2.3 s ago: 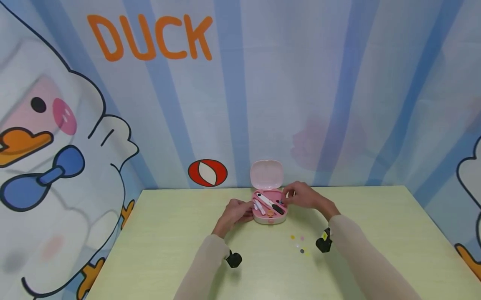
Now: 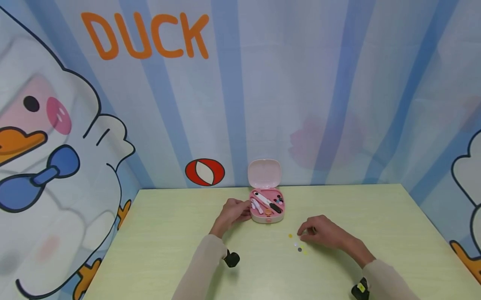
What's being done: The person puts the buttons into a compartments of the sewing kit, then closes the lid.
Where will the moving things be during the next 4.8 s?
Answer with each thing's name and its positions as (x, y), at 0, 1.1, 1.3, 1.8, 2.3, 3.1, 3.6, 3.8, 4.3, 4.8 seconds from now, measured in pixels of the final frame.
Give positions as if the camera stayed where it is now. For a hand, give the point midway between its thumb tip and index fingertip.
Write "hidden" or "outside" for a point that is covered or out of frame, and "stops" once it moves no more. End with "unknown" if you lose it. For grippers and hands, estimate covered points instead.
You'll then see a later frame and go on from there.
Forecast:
pink button: (300, 237) (293, 224) (290, 220) (284, 202) (277, 197) hidden hidden hidden hidden hidden
right hand: (294, 230) (289, 218) (285, 213) (279, 198) (272, 194) (278, 190) (290, 212) (290, 226) (299, 243) (298, 246)

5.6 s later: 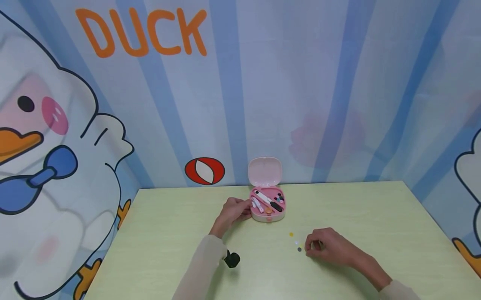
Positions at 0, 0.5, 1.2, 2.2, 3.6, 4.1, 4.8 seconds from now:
light yellow button: (306, 253) (303, 240) (289, 213) (279, 196) (275, 196) stops
right hand: (301, 244) (298, 233) (284, 209) (274, 193) (280, 192) (293, 219) (295, 239)

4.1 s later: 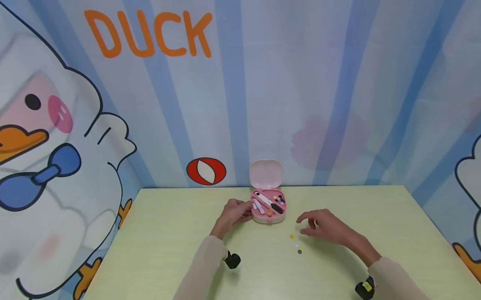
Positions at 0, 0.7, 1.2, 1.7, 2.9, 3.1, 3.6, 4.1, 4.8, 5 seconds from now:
white button: (300, 247) (300, 247) (301, 250) (299, 240) (285, 202) (282, 199) (278, 197) (275, 196) hidden hidden
right hand: (294, 221) (295, 242) (295, 243) (295, 232) (280, 198) (278, 195) (273, 193) (271, 193) (273, 188) (277, 189)

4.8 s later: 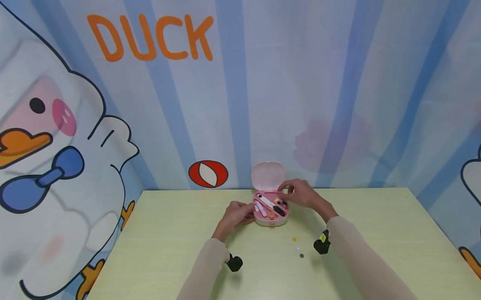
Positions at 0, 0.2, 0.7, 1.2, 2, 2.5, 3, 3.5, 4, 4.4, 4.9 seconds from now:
yellow button: (294, 239) (294, 239) (294, 239) (294, 239) (294, 240) (293, 239) (290, 226) (288, 209) (281, 200) stops
right hand: (275, 191) (279, 192) (287, 207) (290, 228) (289, 232) (288, 231) (287, 219) (282, 204) (276, 196) (275, 195) (276, 189)

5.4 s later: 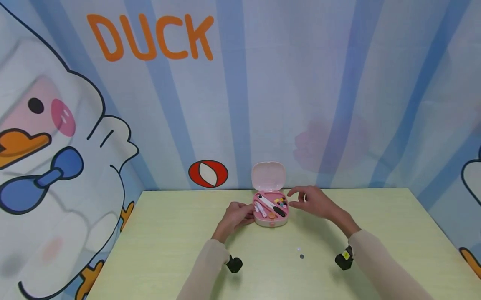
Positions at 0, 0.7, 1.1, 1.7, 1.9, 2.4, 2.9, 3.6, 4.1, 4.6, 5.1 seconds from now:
white button: (298, 248) (298, 248) (298, 248) (299, 249) (299, 249) (295, 233) (288, 212) (282, 202) (282, 201) hidden hidden
right hand: (285, 197) (295, 232) (293, 240) (294, 241) (294, 240) (290, 227) (283, 209) (277, 200) (276, 197) (278, 191) (290, 214)

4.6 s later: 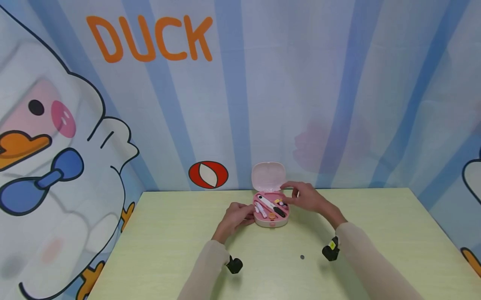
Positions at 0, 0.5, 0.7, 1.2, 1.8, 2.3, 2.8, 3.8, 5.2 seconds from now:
dark gray button: (302, 257) (302, 257) (302, 257) (302, 257) (304, 259) (306, 261) (304, 259) (289, 213) (281, 200)
right hand: (278, 191) (290, 214) (294, 228) (296, 250) (298, 252) (300, 254) (298, 251) (285, 209) (278, 189)

